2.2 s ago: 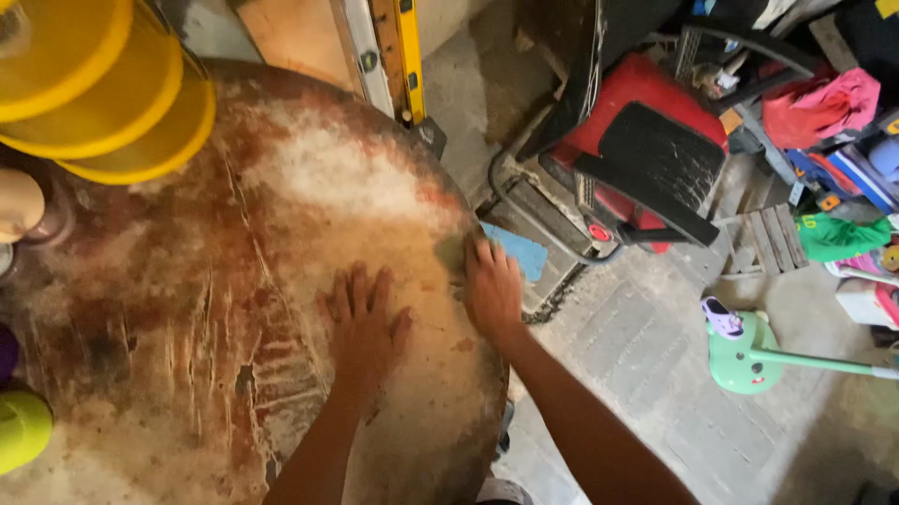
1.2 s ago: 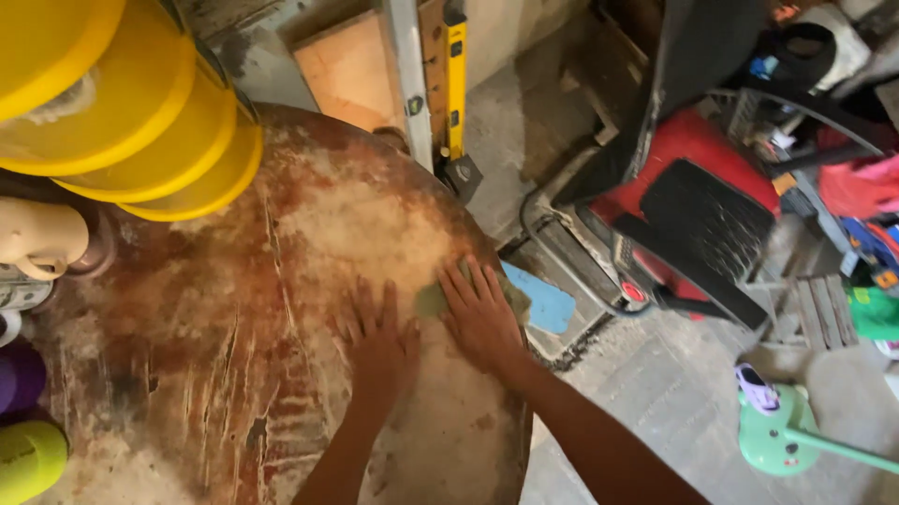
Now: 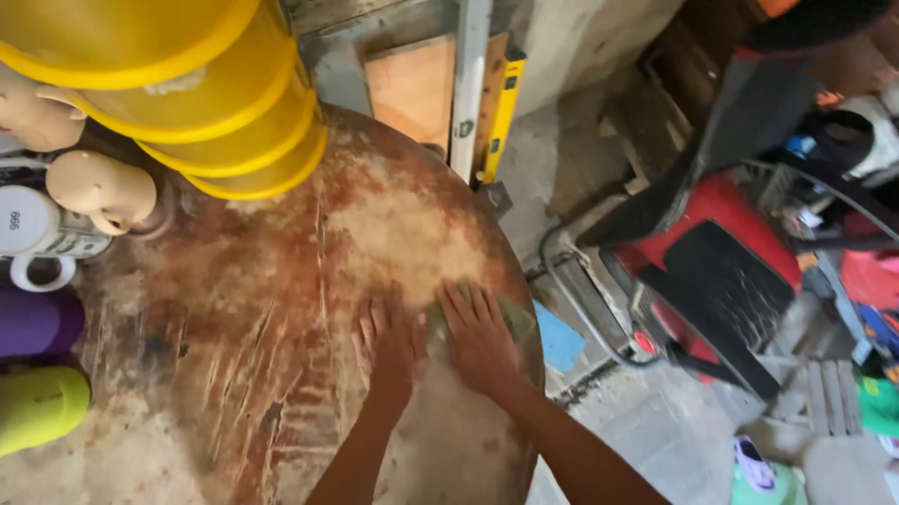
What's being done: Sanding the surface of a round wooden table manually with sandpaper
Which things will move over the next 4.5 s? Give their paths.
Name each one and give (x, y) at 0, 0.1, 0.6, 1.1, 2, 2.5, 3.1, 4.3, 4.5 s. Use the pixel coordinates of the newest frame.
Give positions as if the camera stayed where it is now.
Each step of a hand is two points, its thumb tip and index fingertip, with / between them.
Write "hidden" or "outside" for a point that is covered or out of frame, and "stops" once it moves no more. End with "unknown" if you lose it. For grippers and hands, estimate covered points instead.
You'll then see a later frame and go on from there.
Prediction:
green sanding cloth: (478, 317) (461, 276) (412, 160) (443, 354) (381, 222) (409, 451) (409, 386) (365, 445) (388, 409)
left hand: (421, 315)/(394, 285) (405, 292)/(380, 268) (389, 263)/(360, 231) (357, 287)/(320, 257) (349, 298)/(308, 267) (273, 366)/(294, 320) (421, 419)/(399, 382) (380, 440)/(380, 402) (280, 427)/(345, 364)
right hand: (450, 329)/(439, 290) (431, 287)/(426, 249) (384, 176)/(385, 141) (423, 386)/(409, 348) (365, 247)/(350, 210) (394, 464)/(379, 435) (424, 376)/(421, 354) (377, 459)/(363, 405) (392, 388)/(386, 366)

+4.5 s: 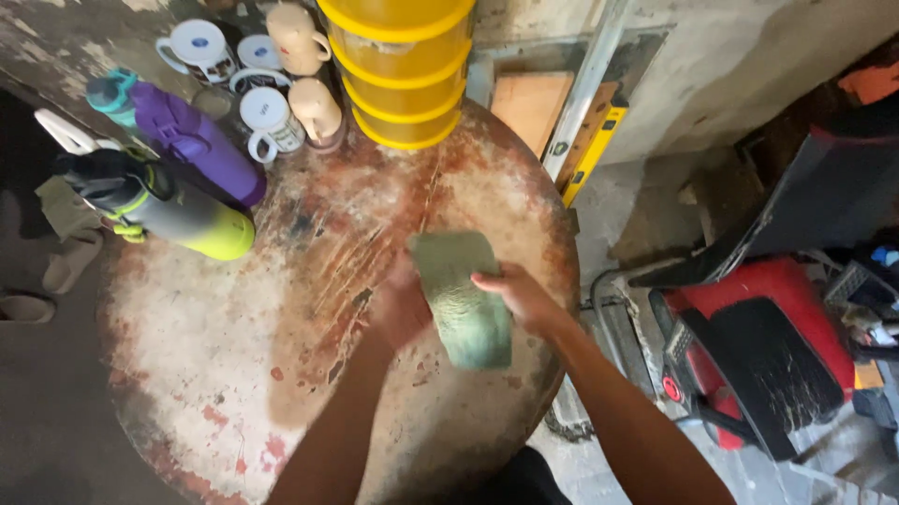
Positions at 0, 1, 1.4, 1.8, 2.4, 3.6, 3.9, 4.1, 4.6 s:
green sanding cloth: (462, 299) (449, 238) (438, 285) (433, 273) (398, 171) (353, 176) (350, 185) (363, 229) (362, 286)
left hand: (411, 257)/(452, 246) (429, 244)/(432, 226) (420, 326)/(425, 310) (404, 270)/(394, 250) (385, 257)/(362, 231) (378, 255)/(346, 234) (377, 258)/(344, 237) (369, 264)/(337, 243) (315, 285)/(293, 261)
right hand: (473, 280)/(468, 272) (463, 246)/(464, 230) (472, 320)/(469, 308) (413, 309)/(431, 273) (385, 177)/(393, 152) (344, 205)/(347, 173) (347, 211)/(347, 186) (361, 265)/(359, 232) (352, 316)/(357, 279)

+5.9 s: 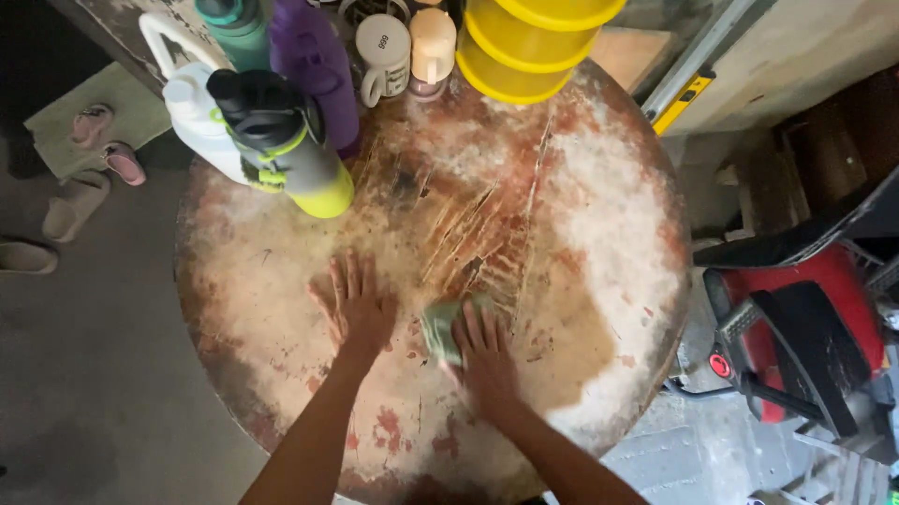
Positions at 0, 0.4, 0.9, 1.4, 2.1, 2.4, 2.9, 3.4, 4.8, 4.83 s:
green sanding cloth: (458, 327) (423, 163) (415, 272) (411, 322) (388, 178) (383, 295) (361, 328) (356, 236) (229, 264) (238, 272)
left hand: (392, 287)/(369, 253) (391, 297)/(369, 257) (382, 289)/(366, 254) (350, 292)/(330, 259) (350, 291)/(331, 257) (349, 295)/(332, 261) (316, 315)/(292, 281) (320, 315)/(293, 276) (192, 258)/(186, 244) (201, 260)/(194, 243)
right hand: (440, 360)/(453, 317) (405, 187)/(418, 151) (406, 308)/(409, 273) (394, 356)/(407, 314) (372, 211)/(379, 173) (371, 337)/(379, 294) (346, 365)/(360, 323) (328, 262)/(355, 227) (218, 322)/(210, 267) (217, 337)/(218, 289)

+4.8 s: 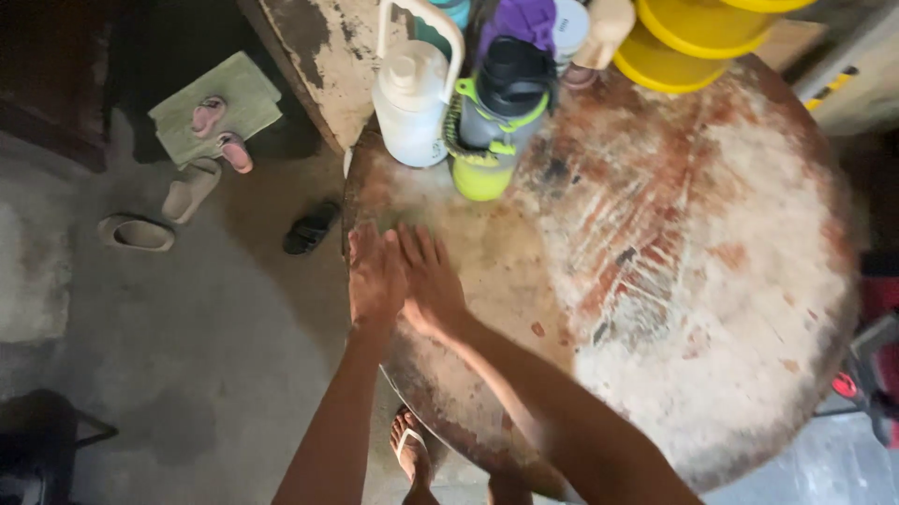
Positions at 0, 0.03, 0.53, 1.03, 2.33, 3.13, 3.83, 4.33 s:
green sanding cloth: (407, 241) (416, 250) (424, 357) (561, 377) (517, 420) (546, 453) (718, 434) (782, 393)
left hand: (390, 232)/(371, 220) (397, 235)/(378, 220) (431, 271)/(414, 264) (450, 311)/(410, 267) (552, 359)/(531, 308) (562, 377)/(535, 311) (664, 393)/(652, 341) (733, 376)/(729, 329)
right hand: (394, 297)/(392, 243) (395, 311)/(398, 265) (404, 387)/(422, 338) (544, 405)/(565, 382) (491, 450)/(519, 412) (522, 486)/(562, 449) (692, 454)/(738, 434) (754, 416)/(799, 393)

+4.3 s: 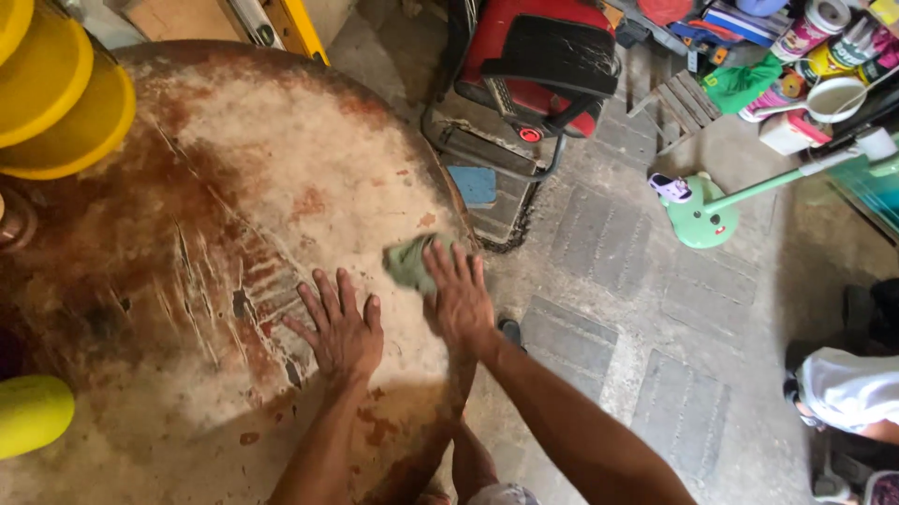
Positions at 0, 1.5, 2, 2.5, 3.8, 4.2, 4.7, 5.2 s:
green sanding cloth: (419, 262) (421, 225) (395, 176) (343, 106) (284, 94) (340, 145) (215, 72) (279, 114)
left hand: (375, 300)/(340, 272) (372, 225)/(339, 198) (369, 220)/(335, 193) (370, 225)/(334, 194) (312, 167)/(269, 142) (306, 158)/(260, 136) stops
right hand: (425, 295)/(424, 250) (431, 264)/(423, 215) (393, 210)/(397, 164) (349, 143)/(343, 97) (300, 124)/(285, 85) (356, 177)/(337, 132) (232, 107)/(204, 62) (307, 141)/(267, 103)

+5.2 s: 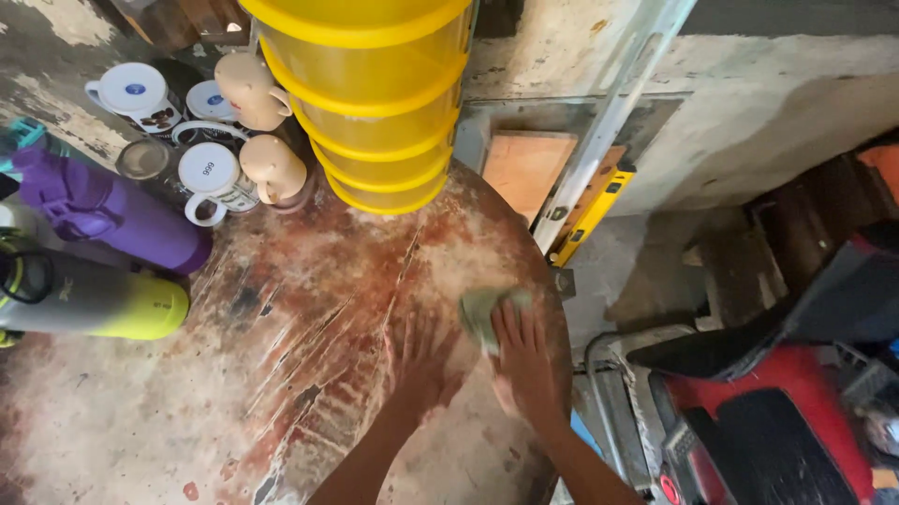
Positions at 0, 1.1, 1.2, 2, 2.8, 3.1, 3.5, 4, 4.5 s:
green sanding cloth: (493, 316) (491, 232) (503, 253) (481, 202) (433, 295) (397, 235) (417, 336) (356, 334) (289, 246)
left hand: (465, 370)/(455, 322) (468, 310)/(449, 272) (468, 309)/(449, 272) (468, 306)/(435, 269) (420, 337)/(389, 305) (422, 340)/(389, 301) (381, 345)/(356, 318) (326, 364)/(287, 336) (322, 362)/(280, 332)
right hand: (487, 349)/(495, 306) (487, 257)/(493, 223) (499, 286)/(505, 250) (471, 226)/(482, 193) (428, 327)/(430, 283) (391, 267)/(392, 227) (419, 369)/(413, 327) (356, 369)/(351, 324) (289, 277)/(286, 241)

